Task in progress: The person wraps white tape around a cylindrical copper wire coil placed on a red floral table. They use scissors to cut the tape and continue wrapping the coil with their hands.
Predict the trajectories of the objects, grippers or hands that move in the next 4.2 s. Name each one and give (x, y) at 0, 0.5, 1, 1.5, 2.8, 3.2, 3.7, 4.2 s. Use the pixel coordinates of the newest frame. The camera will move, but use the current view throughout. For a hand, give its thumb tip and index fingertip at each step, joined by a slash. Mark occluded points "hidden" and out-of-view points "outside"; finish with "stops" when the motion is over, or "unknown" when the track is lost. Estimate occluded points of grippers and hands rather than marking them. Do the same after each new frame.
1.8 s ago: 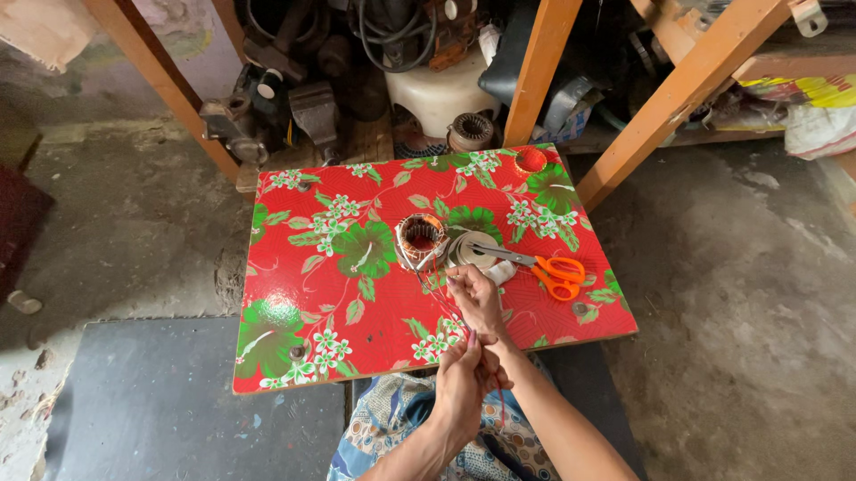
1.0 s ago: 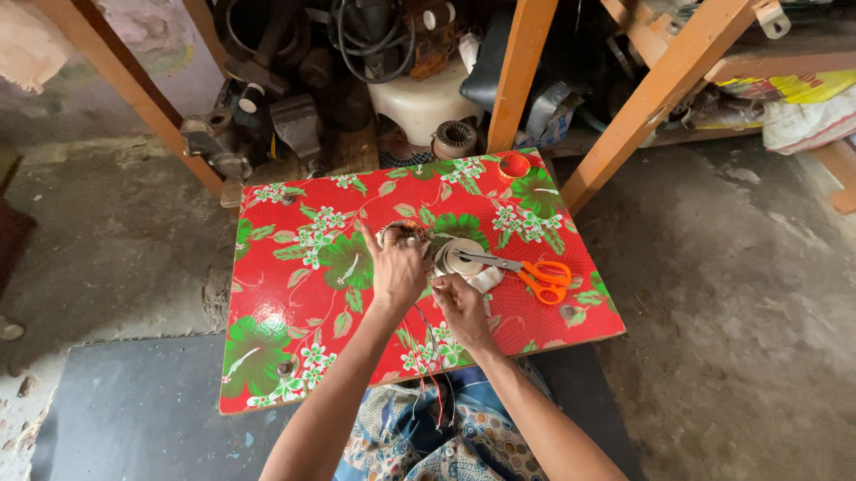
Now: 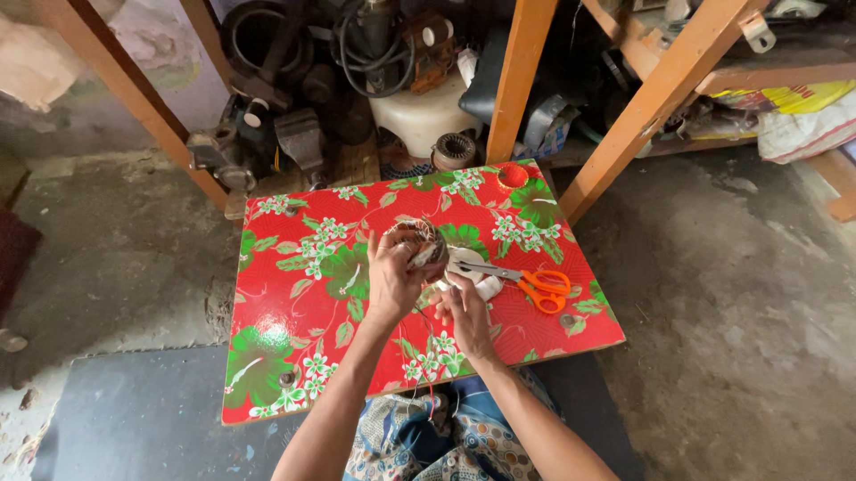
copper-wound stator coil with lead wires: (419, 250) (426, 274) (439, 282) (438, 301) (340, 246) (397, 265) (408, 278) (407, 277)
left hand: (427, 266)/(424, 247) (435, 312)/(438, 291) (460, 361)/(461, 318) (431, 284)/(433, 260) (342, 248)/(290, 189) (425, 288)/(417, 231) (439, 307)/(372, 253) (438, 297)/(374, 257)
right hand: (454, 288)/(447, 276) (453, 300)/(439, 277) (455, 309)/(449, 300) (460, 302)/(446, 287) (489, 281)/(450, 285) (489, 283)/(458, 274) (487, 282)/(459, 275) (443, 265)/(443, 250)

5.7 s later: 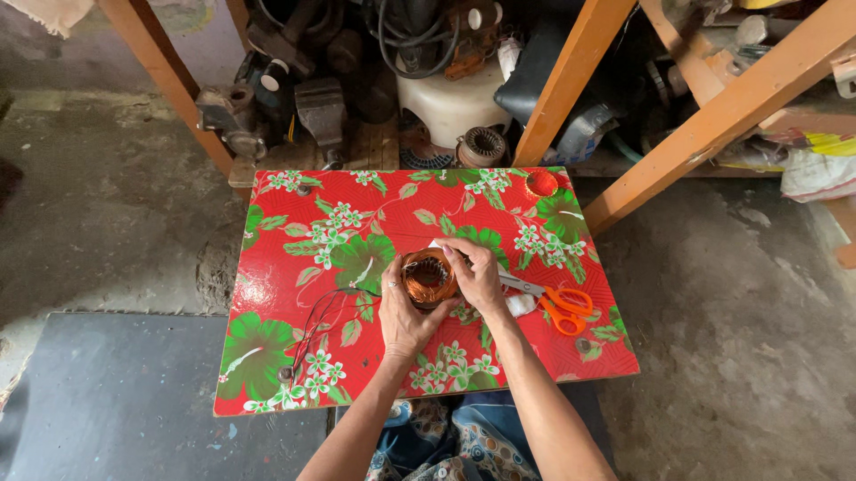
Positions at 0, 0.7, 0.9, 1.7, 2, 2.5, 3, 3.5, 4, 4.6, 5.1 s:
left hand: (455, 301)/(399, 257) (454, 302)/(397, 257) (456, 303)/(398, 257) (455, 301)/(397, 256) (456, 301)/(398, 256) (456, 302)/(397, 257) (455, 301)/(395, 257) (456, 301)/(397, 257) (456, 302)/(396, 257) (455, 306)/(396, 258) (429, 289)/(391, 255)
right hand: (445, 247)/(438, 238) (445, 247)/(436, 245) (445, 247)/(435, 248) (436, 255)/(434, 250) (425, 265)/(435, 252) (426, 255)/(438, 253) (429, 253)/(431, 250) (439, 258)/(437, 252) (437, 260)/(439, 257) (442, 264)/(444, 231) (402, 297)/(417, 273)

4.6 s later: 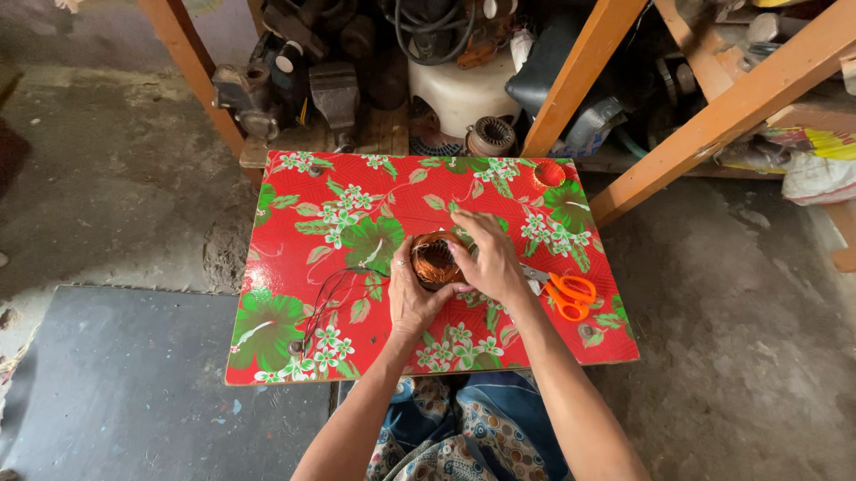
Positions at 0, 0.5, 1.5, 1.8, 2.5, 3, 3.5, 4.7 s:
left hand: (464, 287)/(408, 239) (439, 270)/(403, 236) (448, 277)/(406, 241) (440, 271)/(403, 239) (458, 286)/(424, 245) (433, 260)/(429, 254) (426, 252)/(427, 252) (420, 261)/(420, 267)
right hand: (454, 244)/(457, 212) (414, 275)/(430, 252) (422, 287)/(428, 260) (428, 271)/(427, 249) (444, 251)/(443, 248) (454, 247)/(453, 236) (451, 266)/(452, 252) (453, 257)/(448, 250)

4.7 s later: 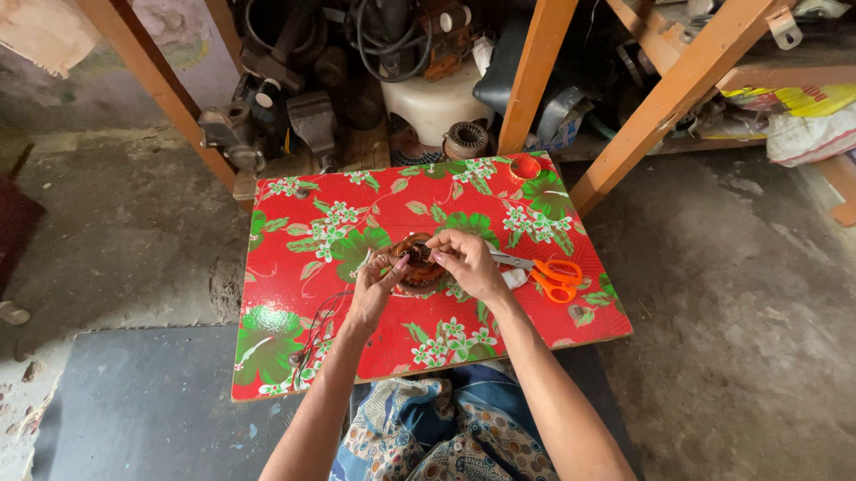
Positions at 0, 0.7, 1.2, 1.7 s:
left hand: (404, 264)/(406, 270) (408, 270)/(406, 276) (411, 278)/(405, 267) (423, 301)/(394, 267)

